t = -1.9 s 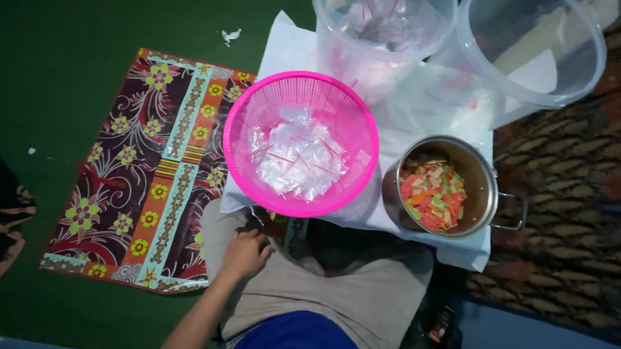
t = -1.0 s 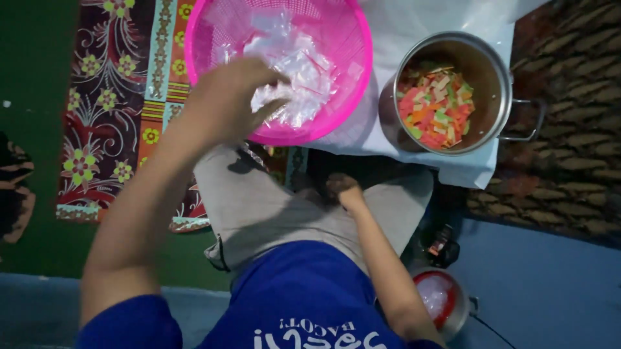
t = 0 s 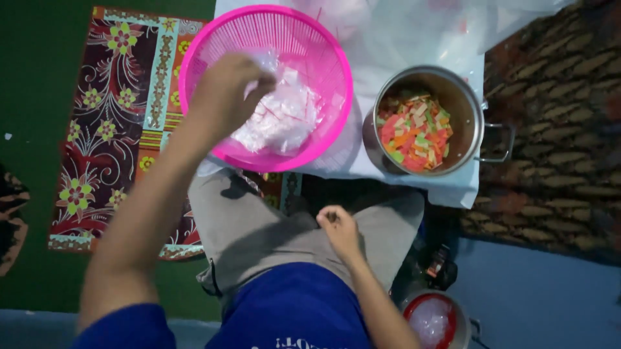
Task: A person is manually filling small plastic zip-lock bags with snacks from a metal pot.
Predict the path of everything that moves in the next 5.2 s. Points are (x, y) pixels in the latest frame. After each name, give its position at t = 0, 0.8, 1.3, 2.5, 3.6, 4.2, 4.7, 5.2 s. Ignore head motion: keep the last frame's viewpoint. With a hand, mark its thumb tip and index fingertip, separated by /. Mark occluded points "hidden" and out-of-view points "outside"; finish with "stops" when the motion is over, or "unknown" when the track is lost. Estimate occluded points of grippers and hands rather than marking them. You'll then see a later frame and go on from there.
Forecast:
small clear zip-lock bag: (265, 64) (299, 184) (304, 202) (332, 207) (305, 193) (308, 198) (304, 210) (333, 184)
left hand: (270, 88)/(270, 84) (304, 214)/(311, 208) (314, 213)/(299, 183) (314, 209)/(319, 198) (302, 216)/(303, 213) (308, 211)/(306, 211) (304, 231)/(306, 225) (320, 189)/(326, 187)
right hand: (320, 221)/(321, 215) (312, 211)/(315, 194) (310, 213)/(306, 208) (329, 213)/(333, 188) (303, 214)/(314, 206) (316, 211)/(316, 210) (318, 219)/(321, 225) (402, 156)/(403, 150)

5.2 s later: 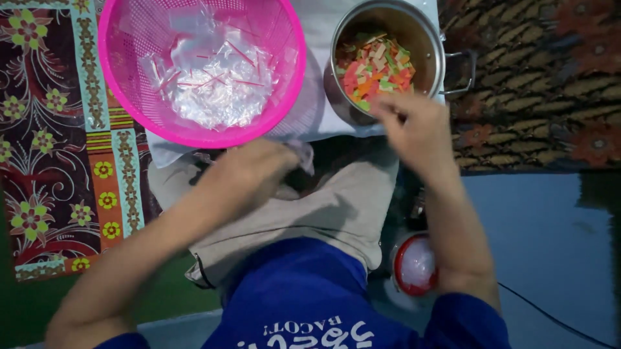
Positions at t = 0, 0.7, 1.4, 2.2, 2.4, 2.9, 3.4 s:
small clear zip-lock bag: (302, 156) (305, 116) (302, 112) (310, 99) (310, 123) (296, 186) (289, 195)
left hand: (290, 164)/(295, 161) (289, 125)/(296, 118) (301, 103)/(301, 100) (304, 106)/(300, 85) (300, 127)/(296, 108) (289, 189)/(290, 180) (284, 189)/(284, 189)
right hand: (367, 113)/(367, 107) (369, 88)/(368, 78) (376, 69)/(373, 61) (322, 107)/(325, 84) (303, 146)/(322, 110) (299, 186)/(299, 181) (293, 192)/(292, 194)

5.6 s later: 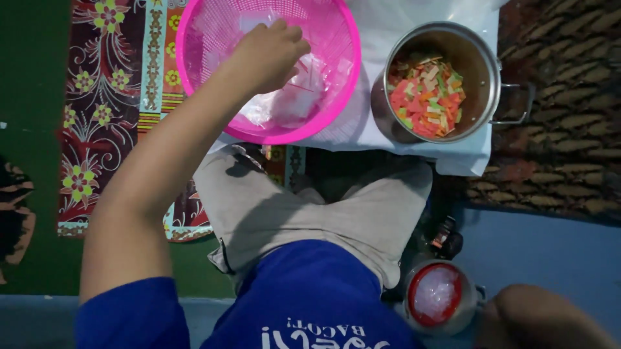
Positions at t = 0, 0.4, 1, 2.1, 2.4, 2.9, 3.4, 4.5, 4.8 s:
small clear zip-lock bag: hidden hidden hidden (332, 183) (332, 195) (310, 193) (324, 203) (351, 142) (349, 138)
left hand: (288, 68)/(300, 48) (273, 58)/(271, 58) (214, 41)/(217, 26) (311, 213)/(315, 206) (320, 216)/(319, 212) (321, 220)/(317, 220) (316, 214)/(318, 205) (338, 155)/(332, 150) (338, 146)/(332, 141)

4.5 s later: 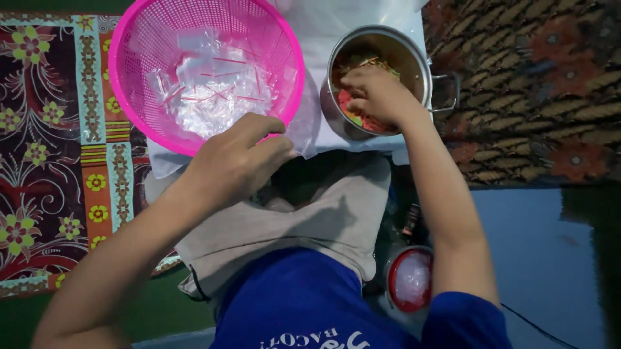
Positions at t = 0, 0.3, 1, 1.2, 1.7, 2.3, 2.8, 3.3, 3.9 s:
small clear zip-lock bag: (302, 134) (301, 130) (342, 81) (349, 82) (361, 82) (363, 81) (357, 88) (327, 143) (285, 202)
left hand: (292, 148)/(286, 144) (291, 140)/(285, 136) (333, 91)/(330, 88) (341, 91)/(337, 90) (351, 93)/(352, 75) (349, 96)/(354, 74) (354, 96)/(352, 73) (322, 139)/(319, 131) (279, 203)/(278, 199)
right hand: (350, 107)/(345, 84) (352, 102)/(349, 92) (381, 78)/(377, 80) (387, 73)/(384, 78) (382, 77)/(379, 72) (381, 82)/(381, 72) (355, 108)/(369, 76) (331, 142)/(334, 135) (282, 201)/(285, 200)

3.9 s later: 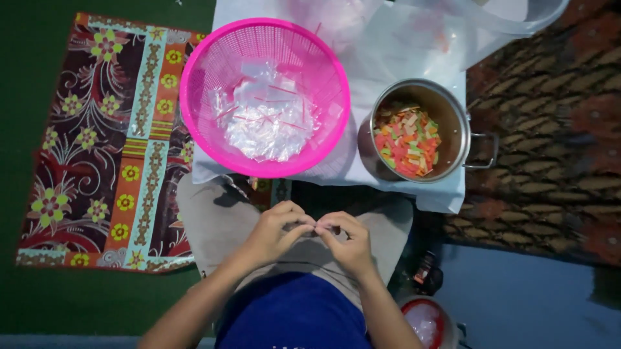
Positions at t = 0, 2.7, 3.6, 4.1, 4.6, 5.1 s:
small clear zip-lock bag: hidden (272, 76) (309, 212) (318, 203) (297, 205) (308, 211)
left hand: (311, 228)/(311, 224) (264, 64)/(261, 64) (314, 226)/(307, 197) (297, 207)/(299, 206) (307, 228)/(306, 225) (308, 224)/(304, 227)

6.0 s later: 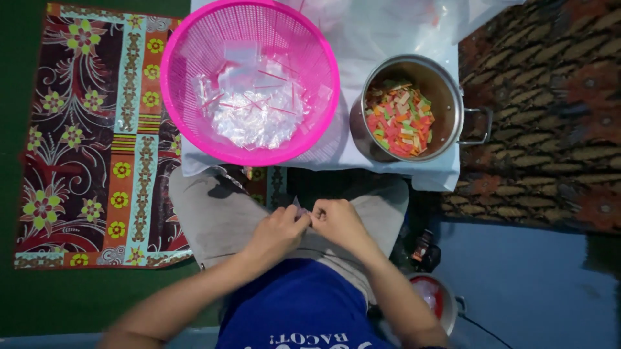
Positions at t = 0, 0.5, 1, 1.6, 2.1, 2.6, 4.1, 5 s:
small clear zip-lock bag: (299, 208) (350, 208) (398, 106) (387, 108) (391, 107) (400, 97) (398, 97) (345, 188)
small orange snack piece: hidden hidden hidden hidden (421, 93) (424, 80) hidden hidden
left hand: (302, 219)/(303, 220) (329, 210)/(333, 208) (386, 116)/(388, 110) (378, 111)/(382, 105) (378, 110)/(383, 103) (388, 101)/(389, 88) (386, 96)/(389, 76) (339, 195)/(342, 187)
right hand: (314, 218)/(320, 223) (373, 199)/(370, 198) (406, 129)/(417, 121) (412, 122)/(409, 115) (420, 102)/(417, 98) (421, 91)/(421, 81) (410, 98)/(411, 84) (347, 195)/(350, 188)

